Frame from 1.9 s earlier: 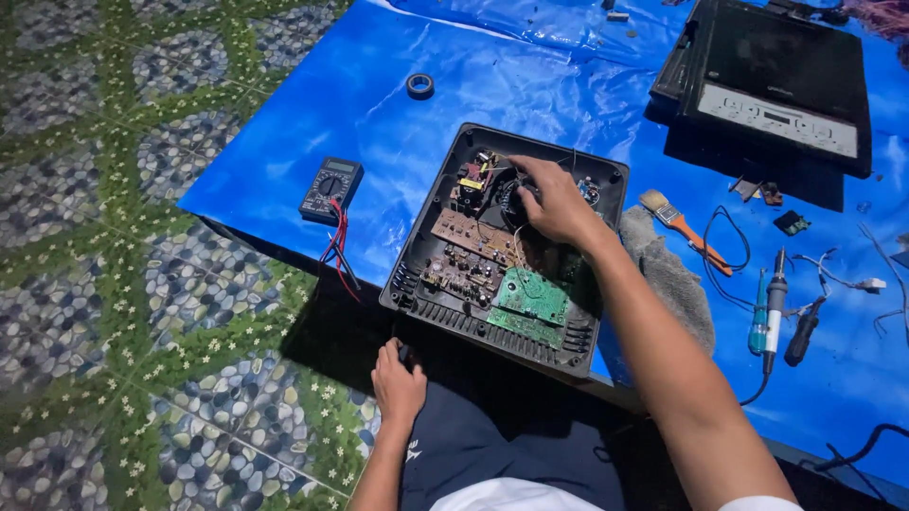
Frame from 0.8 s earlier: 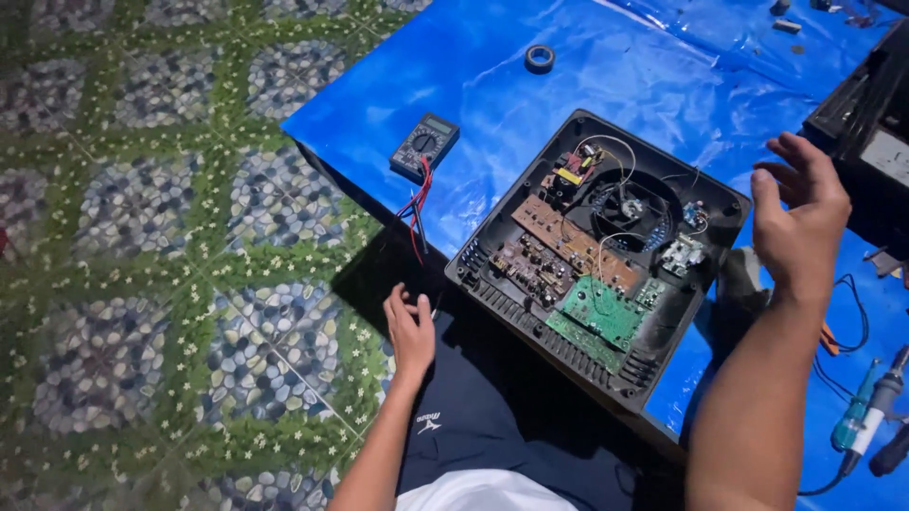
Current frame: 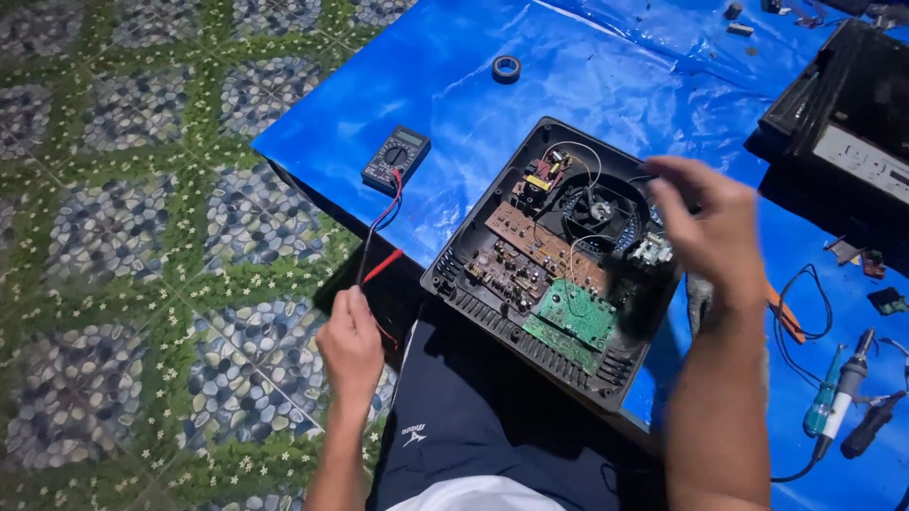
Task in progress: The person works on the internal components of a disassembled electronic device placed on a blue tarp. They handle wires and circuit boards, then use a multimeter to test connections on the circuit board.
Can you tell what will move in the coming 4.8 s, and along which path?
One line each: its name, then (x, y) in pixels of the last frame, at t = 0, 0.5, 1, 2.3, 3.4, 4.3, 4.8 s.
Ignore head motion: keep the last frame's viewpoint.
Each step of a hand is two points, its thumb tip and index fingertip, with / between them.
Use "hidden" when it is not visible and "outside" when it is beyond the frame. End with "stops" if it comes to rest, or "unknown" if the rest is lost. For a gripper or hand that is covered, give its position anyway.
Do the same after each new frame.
red multimeter probe with lead: (381, 267) (470, 325) (484, 350) (519, 359) (484, 393) (547, 191) (524, 203)
black multimeter probe with lead: (359, 291) (428, 334) (439, 330) (466, 354) (441, 356) (431, 213) (456, 208)
left hand: (357, 295)/(367, 316) (429, 334)/(443, 349) (434, 346)/(443, 351) (489, 369)/(488, 332) (451, 353)/(450, 356) (440, 192)/(435, 216) (466, 184)/(456, 210)
right hand: (656, 189)/(650, 161) (473, 331)/(468, 309) (489, 352)/(476, 303) (510, 350)/(501, 317) (470, 357)/(472, 346) (526, 188)/(528, 199) (516, 196)/(520, 198)

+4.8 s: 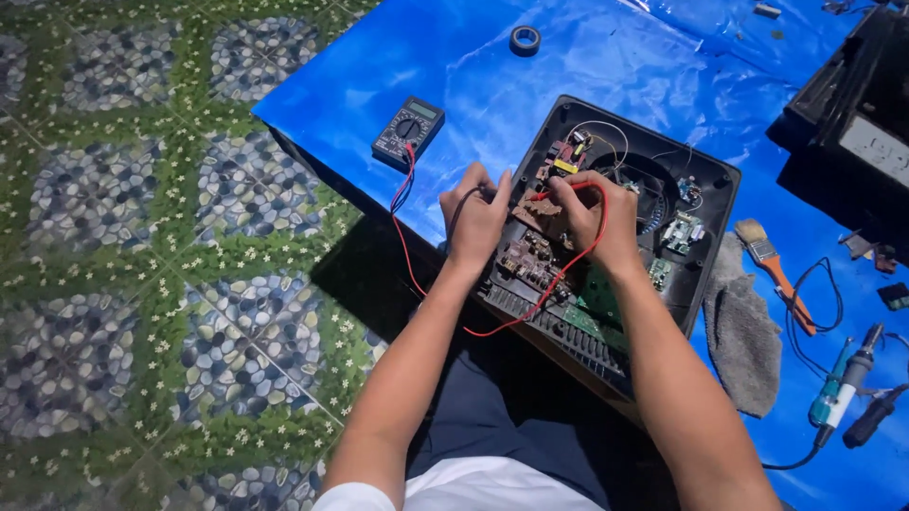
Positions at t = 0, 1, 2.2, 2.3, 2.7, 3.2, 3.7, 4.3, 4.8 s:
black multimeter probe with lead: (491, 194) (520, 177) (508, 185) stops
left hand: (504, 169)/(491, 196) (540, 164)/(518, 181) (522, 167)/(506, 189) (522, 168)/(504, 188) (519, 168)/(503, 189) (516, 168)/(503, 190) (510, 167)/(503, 191) (506, 179)/(497, 192) (505, 180)/(498, 195)

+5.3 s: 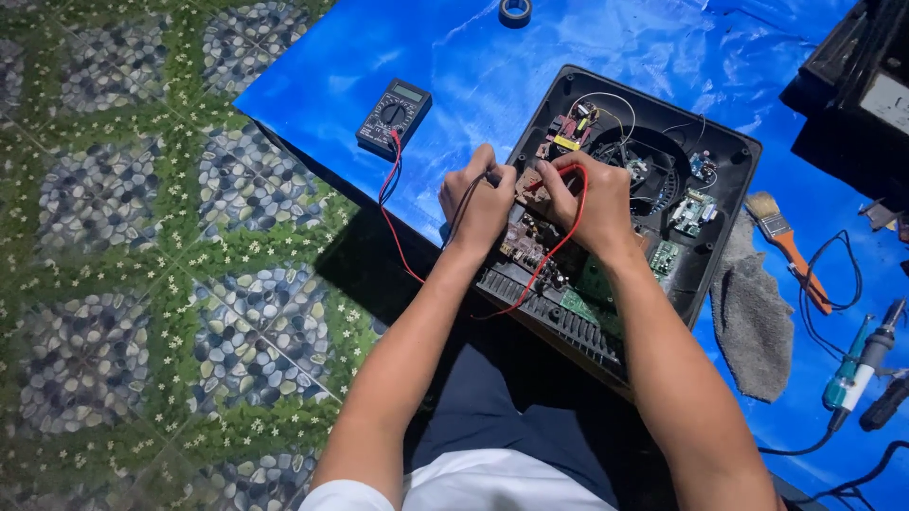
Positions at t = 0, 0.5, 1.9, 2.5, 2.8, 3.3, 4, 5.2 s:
black multimeter probe with lead: (493, 177) (494, 176) (506, 163) (506, 160) (505, 150) (508, 157) stops
left hand: (495, 167)/(488, 184) (497, 165)/(489, 181) (527, 147)/(507, 166) (533, 142)/(509, 161) (530, 131)/(510, 152) (526, 142)/(510, 162) (521, 139)/(508, 161) (518, 145)/(506, 167)
right hand: (541, 167)/(548, 174) (542, 166)/(548, 173) (557, 153)/(561, 161) stops

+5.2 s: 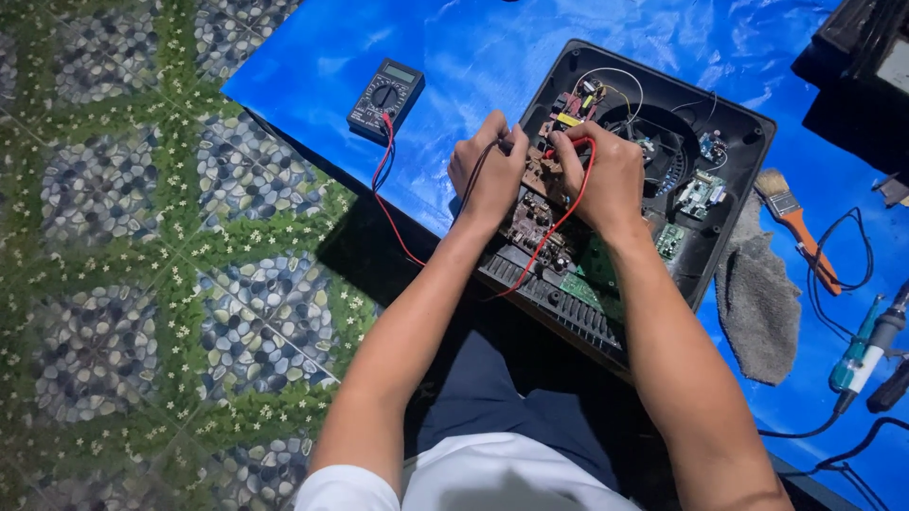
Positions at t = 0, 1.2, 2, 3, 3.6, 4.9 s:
left hand: (517, 127)/(504, 150) (509, 132)/(501, 154) (508, 145)/(498, 160) (517, 142)/(504, 158) stops

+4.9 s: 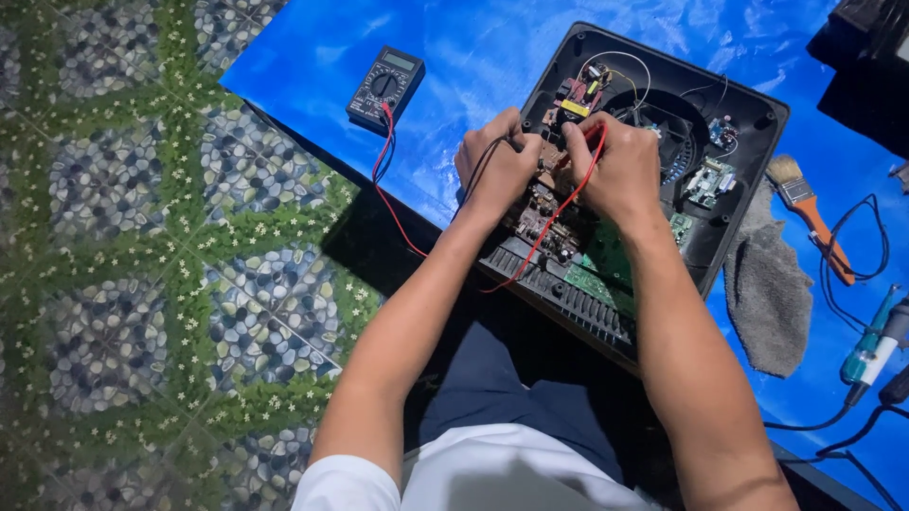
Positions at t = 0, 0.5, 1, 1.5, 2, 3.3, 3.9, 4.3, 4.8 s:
left hand: (523, 136)/(510, 152) (536, 118)/(523, 140) (531, 119)/(522, 144) (530, 120)/(521, 146) (533, 123)/(521, 147) (550, 124)/(534, 142) (552, 126)/(536, 147) (544, 134)/(539, 144) (545, 135)/(540, 144)
right hand: (573, 128)/(577, 147) (588, 111)/(589, 128) (584, 116)/(586, 131) (585, 115)/(586, 131) (583, 115)/(586, 132) (586, 116)/(596, 127) stops

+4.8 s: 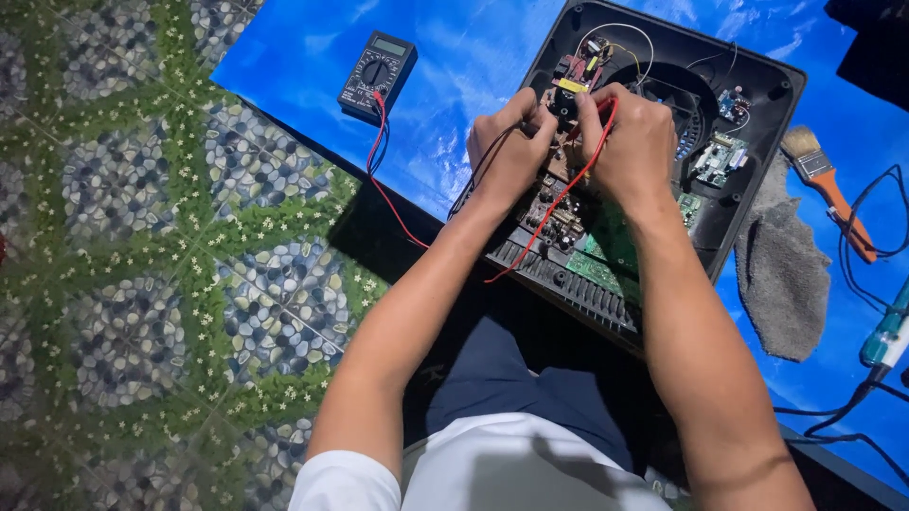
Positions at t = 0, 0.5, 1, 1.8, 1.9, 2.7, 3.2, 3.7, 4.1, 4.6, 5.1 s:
red multimeter probe with lead: (587, 118) (588, 118) (586, 121) (587, 127) (588, 128) (589, 134) (592, 145) (593, 147) stops
black multimeter probe with lead: (527, 126) (528, 125) (529, 128) (526, 131) (525, 132) (529, 129) (525, 139) stops
left hand: (542, 115)/(536, 126) (553, 107)/(538, 123) (549, 110)/(537, 122) (540, 125)/(533, 136) (538, 124)/(532, 137) (540, 120)/(527, 138) (549, 121)/(534, 141) (546, 117)/(533, 148) stops
right hand: (585, 96)/(594, 110) (590, 93)/(601, 113) (589, 97)/(602, 114) (588, 100)/(597, 120) (589, 100)/(598, 120) (581, 117)/(591, 131) (602, 131)/(598, 138) (604, 134)/(596, 143) (606, 132)/(600, 144) stops

